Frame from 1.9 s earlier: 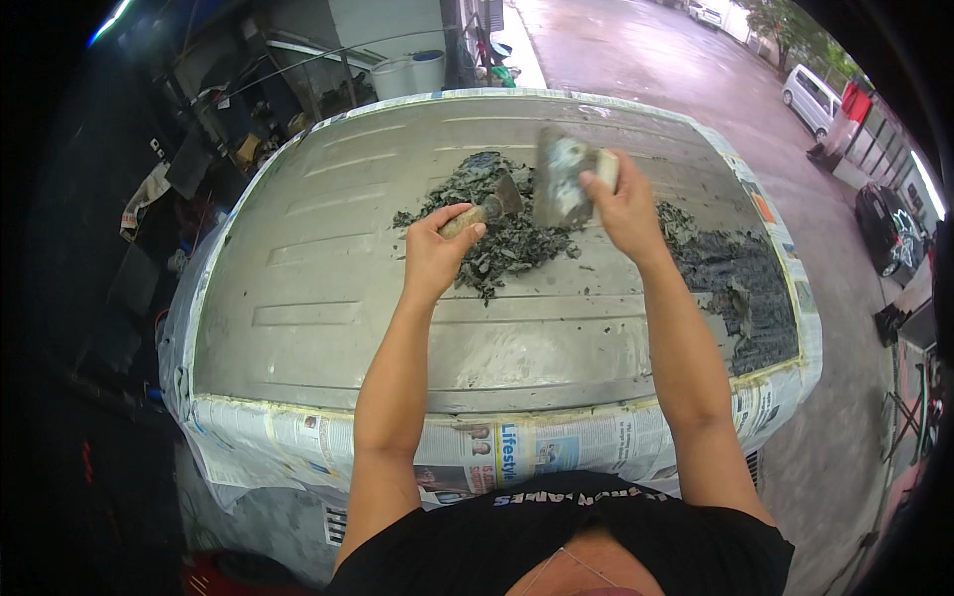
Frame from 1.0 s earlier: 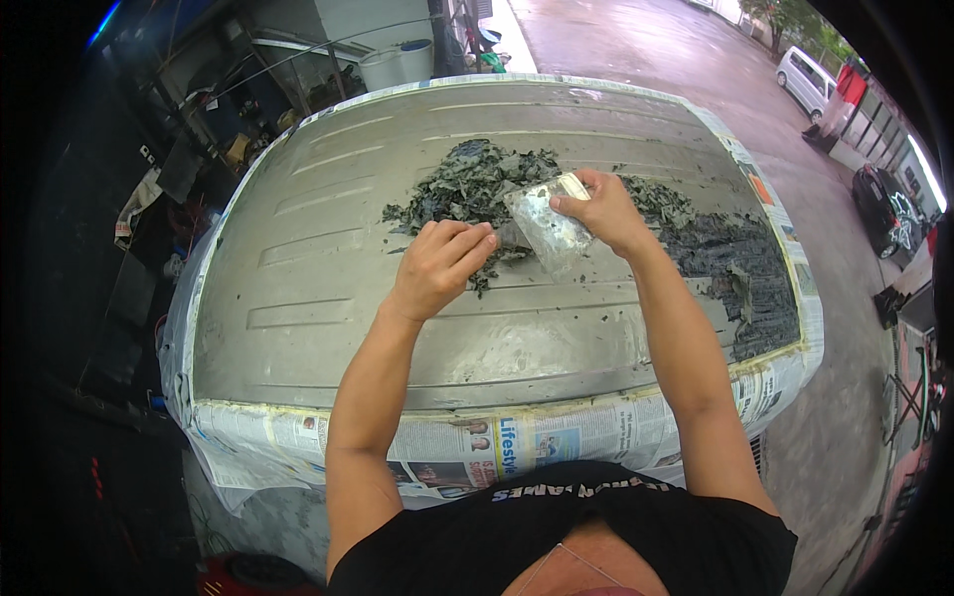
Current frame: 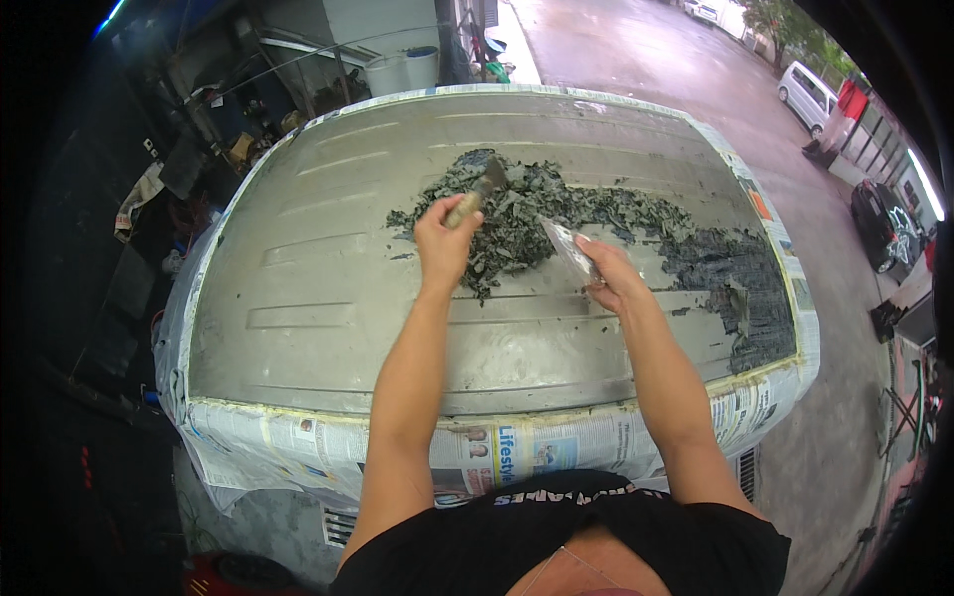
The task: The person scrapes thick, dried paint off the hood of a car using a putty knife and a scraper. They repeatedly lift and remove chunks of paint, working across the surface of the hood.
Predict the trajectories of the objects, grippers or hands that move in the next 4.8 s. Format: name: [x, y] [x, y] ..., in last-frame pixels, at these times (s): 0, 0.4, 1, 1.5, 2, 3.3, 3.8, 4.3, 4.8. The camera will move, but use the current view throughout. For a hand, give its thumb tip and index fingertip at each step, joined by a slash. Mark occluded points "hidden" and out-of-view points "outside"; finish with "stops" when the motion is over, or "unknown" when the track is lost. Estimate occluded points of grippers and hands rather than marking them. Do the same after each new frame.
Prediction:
narrow putty knife with wooden handle: [477, 195] [439, 174] [448, 398] [455, 391] [458, 391] [556, 375] [565, 378] [567, 389] [568, 395]
wide metal scraper with white grip: [571, 250] [663, 303] [667, 375] [684, 373] [695, 397] [696, 375] [742, 372] [732, 377] [739, 373]
left hand: [480, 214]/[469, 197] [436, 166]/[426, 174] [465, 423]/[432, 402] [473, 420]/[436, 400] [476, 421]/[438, 402] [579, 385]/[549, 376] [584, 386]/[553, 382] [587, 394]/[555, 390] [587, 405]/[558, 397]
right hand: [582, 235]/[574, 244] [693, 279]/[684, 277] [684, 377]/[686, 375] [708, 365]/[710, 361] [729, 374]/[735, 366] [709, 378]/[713, 374] [759, 378]/[757, 372] [748, 384]/[750, 380] [751, 372]/[754, 367]

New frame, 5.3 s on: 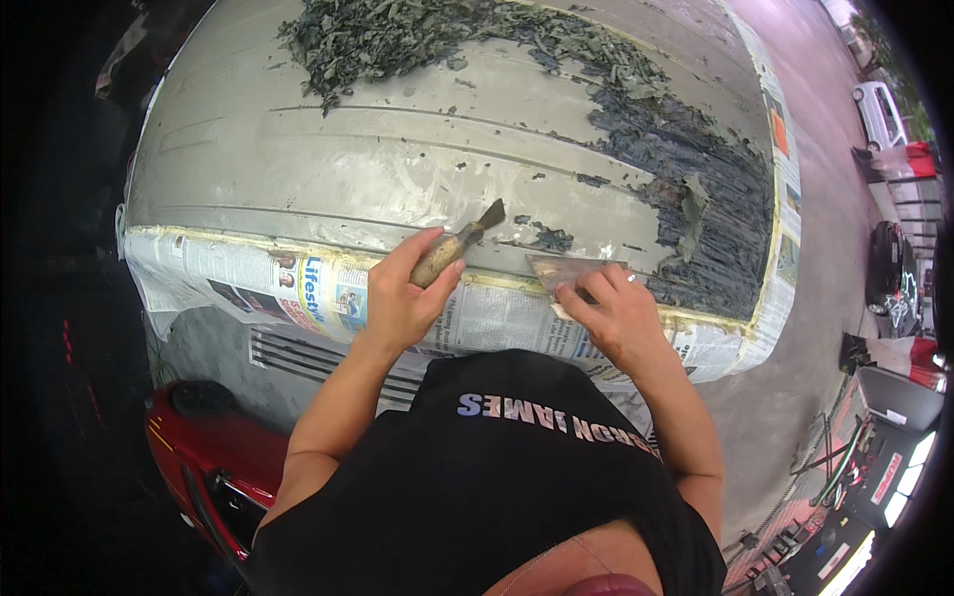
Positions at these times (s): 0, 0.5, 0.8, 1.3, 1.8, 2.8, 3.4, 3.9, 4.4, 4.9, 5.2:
narrow putty knife with wooden handle: [461, 241] [415, 217] [406, 243] [415, 248] [414, 251] [405, 247] [390, 247] stops
wide metal scraper with white grip: [568, 277] [547, 232] [550, 231] [522, 255] [571, 213] [501, 181] [463, 149] [471, 100] [607, 93] [607, 164] [593, 162]
left hand: [455, 268]/[438, 241] [414, 239]/[394, 221] [407, 263]/[386, 245] [414, 267]/[395, 249] [414, 269]/[394, 251] [406, 267]/[382, 248] [395, 267]/[367, 250] [397, 267]/[367, 250] stops
right hand: [588, 307]/[566, 292] [575, 264]/[553, 237] [574, 269]/[554, 240] [567, 283]/[528, 259] [602, 241]/[574, 212] [532, 212]/[511, 186] [498, 166]/[473, 148] [508, 112]/[477, 103] [617, 99]/[595, 82] [639, 177]/[612, 160] [630, 170]/[604, 157]

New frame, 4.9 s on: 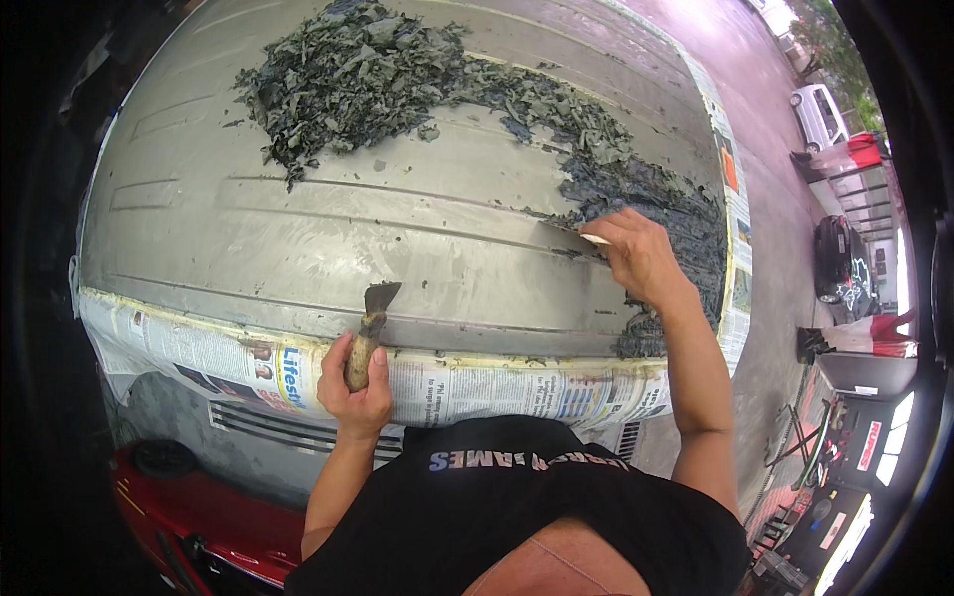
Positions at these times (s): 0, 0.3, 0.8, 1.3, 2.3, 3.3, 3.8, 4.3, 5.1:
narrow putty knife with wooden handle: [370, 331] [373, 333] [372, 331] [372, 332] [365, 324] [601, 241] [576, 200] [524, 188] [483, 249]
wide metal scraper with white grip: [581, 232] [568, 231] [559, 206] [591, 224] [624, 166] [654, 222] [675, 258] [716, 342] [710, 347]
left hand: [377, 351]/[348, 333] [380, 355]/[349, 336] [378, 353]/[348, 334] [378, 353]/[348, 332] [368, 347]/[344, 327] [595, 259]/[583, 249] [571, 209]/[558, 207] [518, 206]/[498, 191] [481, 257]/[461, 251]
right hand: [611, 243]/[586, 229] [603, 238]/[579, 226] [595, 229]/[572, 215] [619, 246]/[604, 234] [642, 176]/[645, 173] [676, 223]/[668, 218] [689, 258]/[690, 254] [730, 344]/[728, 339] [725, 342]/[728, 336]

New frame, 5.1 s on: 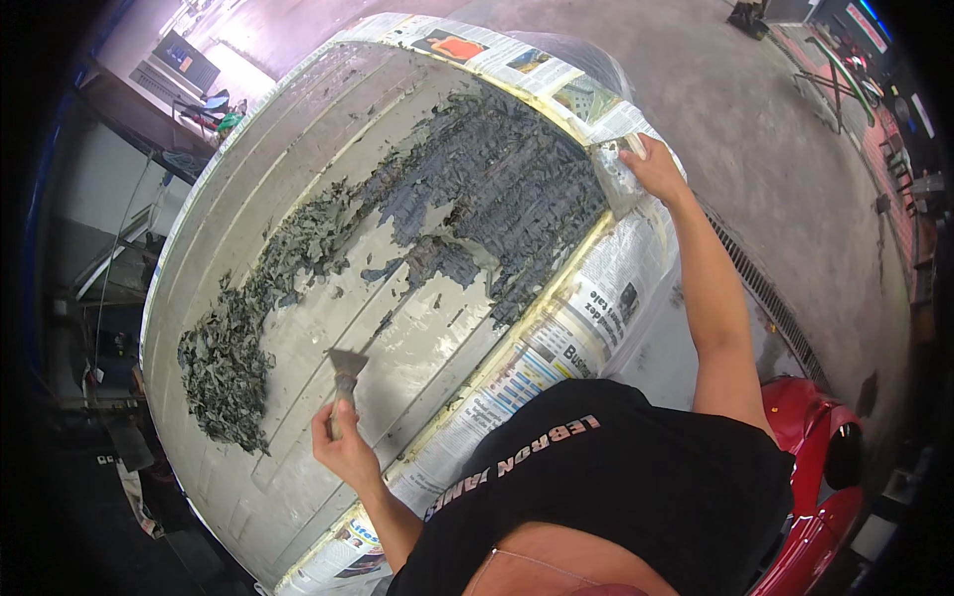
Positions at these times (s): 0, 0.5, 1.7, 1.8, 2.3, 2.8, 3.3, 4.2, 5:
narrow putty knife with wooden handle: [343, 392] [361, 417] [390, 372] [401, 355] [359, 352] [385, 420] stops
wide metal scraper with white grip: [619, 173] [542, 204] [565, 198] [575, 201] [423, 284] [632, 156] [620, 161] stops
left hand: [341, 402]/[339, 404] [361, 430]/[357, 431] [388, 392]/[376, 386] [397, 375]/[385, 370] [359, 370]/[347, 367] [391, 442]/[372, 432] stops
right hand: [622, 155]/[622, 143] [541, 191]/[546, 177] [575, 178]/[581, 165] [584, 183]/[586, 174] [437, 277]/[443, 256] [641, 151]/[642, 134] [627, 154]/[627, 132] [628, 161]/[630, 144] [626, 163]/[627, 146]

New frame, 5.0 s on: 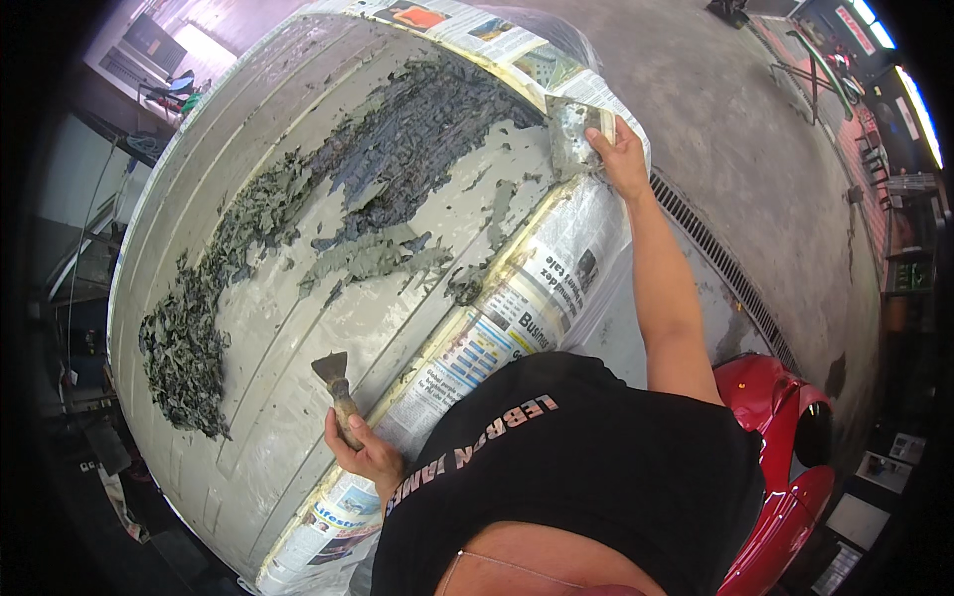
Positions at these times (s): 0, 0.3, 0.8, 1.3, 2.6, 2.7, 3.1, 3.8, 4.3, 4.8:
wide metal scraper with white grip: [577, 134] [563, 136] [508, 175] [558, 160] [608, 156] [591, 160] [573, 186] [470, 159] [518, 210] [451, 234]
right hand: [587, 130]/[589, 114] [576, 137]/[578, 121] [531, 156]/[540, 135] [569, 147]/[579, 136] [624, 154]/[616, 142] [610, 158]/[603, 145] [580, 178]/[582, 160] [472, 158]/[484, 135] [526, 203]/[531, 178] [458, 224]/[467, 199]

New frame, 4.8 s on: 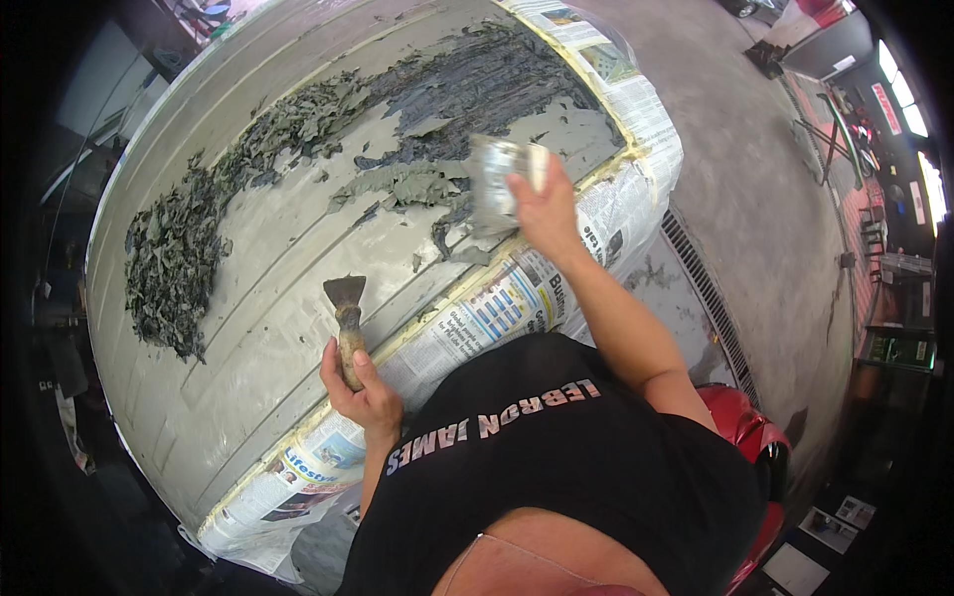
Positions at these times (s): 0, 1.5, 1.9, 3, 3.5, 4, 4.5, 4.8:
narrow putty knife with wooden handle: [349, 326] [316, 329] [316, 367] [325, 363] stops
wide metal scraper with white grip: [504, 182] [580, 187] [545, 189] [512, 215] [478, 223] [524, 209] [493, 235] [538, 156]
left hand: [354, 355]/[329, 340] [328, 359]/[302, 346] [336, 394]/[310, 387] [346, 389]/[313, 384] [347, 390]/[313, 386] [348, 390]/[312, 387] [349, 387]/[314, 383] [342, 382]/[320, 375]
right hand: [514, 173]/[525, 153] [578, 199]/[586, 173] [549, 204]/[549, 184] [511, 231]/[512, 220] [485, 235]/[488, 221] [522, 226]/[526, 209] [494, 251]/[496, 243] [534, 169]/[550, 147]

